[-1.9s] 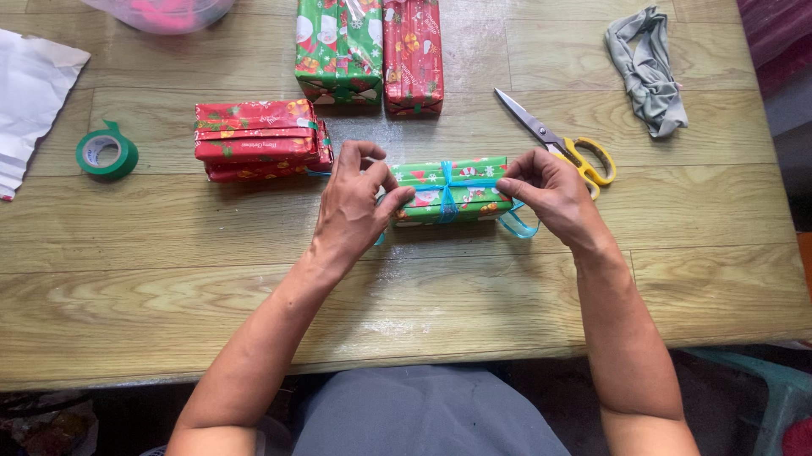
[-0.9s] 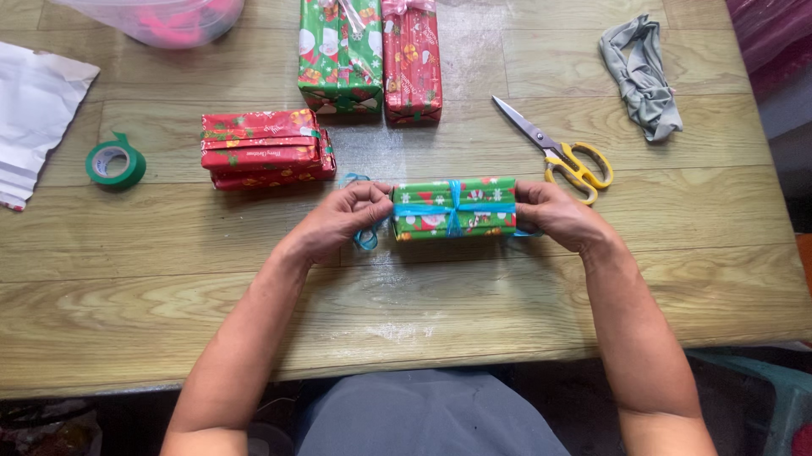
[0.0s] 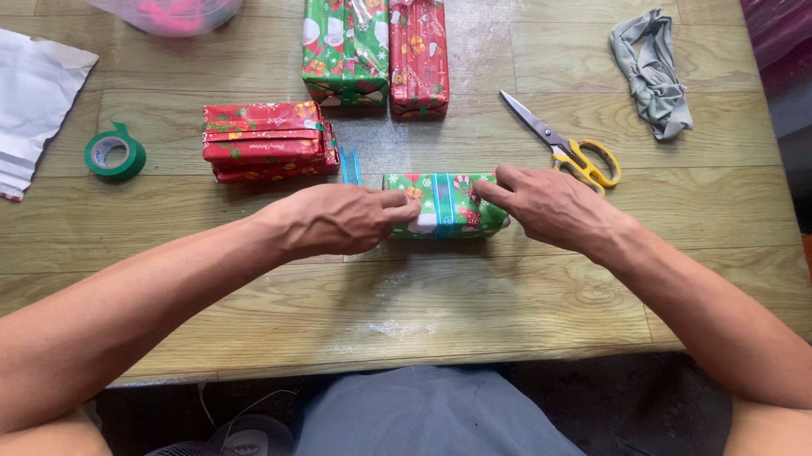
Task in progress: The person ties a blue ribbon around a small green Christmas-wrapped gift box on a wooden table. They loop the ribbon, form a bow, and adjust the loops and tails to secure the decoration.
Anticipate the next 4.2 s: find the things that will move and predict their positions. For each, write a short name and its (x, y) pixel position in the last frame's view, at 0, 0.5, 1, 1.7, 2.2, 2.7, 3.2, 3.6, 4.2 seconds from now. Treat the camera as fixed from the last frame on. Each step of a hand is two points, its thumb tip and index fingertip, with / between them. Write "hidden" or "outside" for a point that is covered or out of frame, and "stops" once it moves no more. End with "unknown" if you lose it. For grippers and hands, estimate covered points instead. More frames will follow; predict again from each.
small green Christmas-wrapped gift box: (444, 205) (441, 205) (444, 201) (445, 208) (447, 207) (455, 209) (460, 214) (462, 216) (446, 224)
blue ribbon: (444, 203) (441, 202) (447, 199) (445, 204) (454, 210) (457, 208) (473, 195) (460, 195) (444, 216)
left hand: (368, 229)/(355, 222) (391, 230)/(391, 216) (447, 196)/(404, 197) (380, 160)/(378, 175) (452, 210)/(461, 190) (454, 211)/(454, 186) (456, 211)/(467, 149) (457, 219)/(447, 135) (421, 212)/(405, 148)
right hand: (519, 202)/(476, 187) (510, 209)/(478, 186) (499, 191)/(504, 183) (507, 201)/(454, 181) (504, 200)/(478, 184) (487, 174)/(483, 185) (496, 198)/(480, 161) (454, 208)/(457, 193) (490, 139)/(479, 142)

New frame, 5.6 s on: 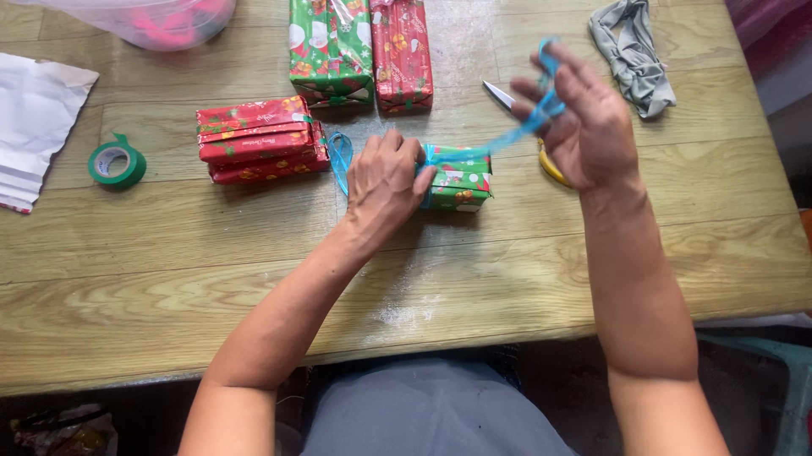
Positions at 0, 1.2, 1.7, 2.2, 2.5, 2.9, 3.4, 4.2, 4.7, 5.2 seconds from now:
small green Christmas-wrapped gift box: (434, 179) (428, 149) (444, 148) (447, 151) (463, 155) (493, 156) (457, 167) (431, 180) (428, 186) (445, 182)
blue ribbon: (438, 158) (444, 130) (446, 127) (431, 123) (422, 114) (398, 111) (395, 151) (383, 160) (399, 143) (412, 155)
left hand: (432, 173)/(417, 161) (432, 150)/(436, 134) (433, 149)/(437, 140) (408, 144)/(412, 134) (396, 129)/(403, 120) (388, 120)/(394, 99) (390, 150)/(386, 129) (370, 166)/(377, 144) (376, 165)/(390, 140) (416, 174)/(425, 119)
right hand: (564, 76)/(549, 50) (449, 189)/(477, 140) (455, 188)/(485, 143) (456, 190)/(487, 148) (483, 189)/(507, 157) (563, 149)/(544, 138) (514, 151)/(510, 157) (437, 169)/(422, 160) (420, 170)/(410, 161) (440, 162)/(430, 155)

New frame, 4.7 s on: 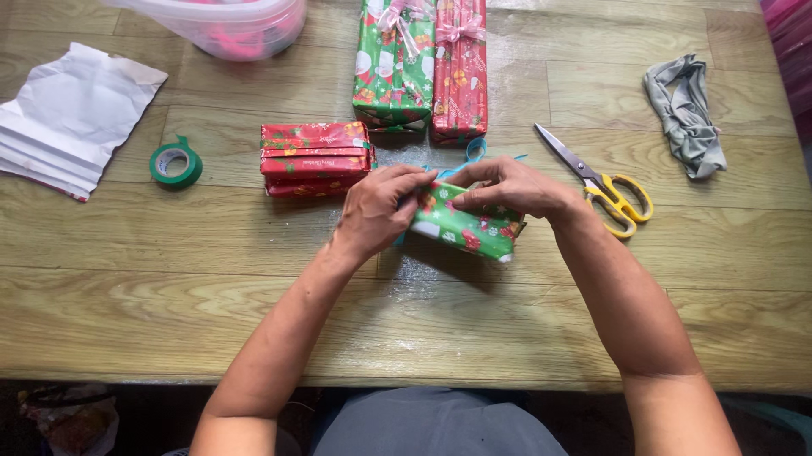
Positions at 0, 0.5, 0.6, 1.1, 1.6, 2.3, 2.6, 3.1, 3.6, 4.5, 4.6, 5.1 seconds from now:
small green Christmas-wrapped gift box: (464, 220) (482, 219) (488, 209) (497, 211) (497, 200) (503, 201) (499, 195) (500, 203) (500, 203) (499, 204) (496, 206) (486, 209)
blue ribbon: (440, 175) (454, 190) (459, 191) (474, 198) (474, 198) (492, 175) (500, 182) (500, 185) (490, 203) (494, 200) (488, 200) (486, 206)
left hand: (415, 194)/(432, 171) (455, 208)/(472, 157) (435, 206)/(450, 152) (431, 243)/(434, 152) (449, 226)/(410, 149) (493, 207)/(478, 199) (494, 229)/(476, 225) (487, 242)/(467, 240) (463, 228)/(456, 227) (480, 235)/(492, 169) (483, 241)/(487, 154) (433, 193)/(420, 193)
right hand: (458, 202)/(446, 191) (478, 197)/(466, 188) (489, 191)/(477, 186) (508, 194)/(496, 189) (513, 183)/(502, 176) (513, 175)/(515, 167) (519, 165)/(519, 160) (529, 148)/(530, 148) (550, 165)/(566, 164) (514, 242)/(537, 184) (519, 241)/(541, 185) (563, 205)/(563, 214)

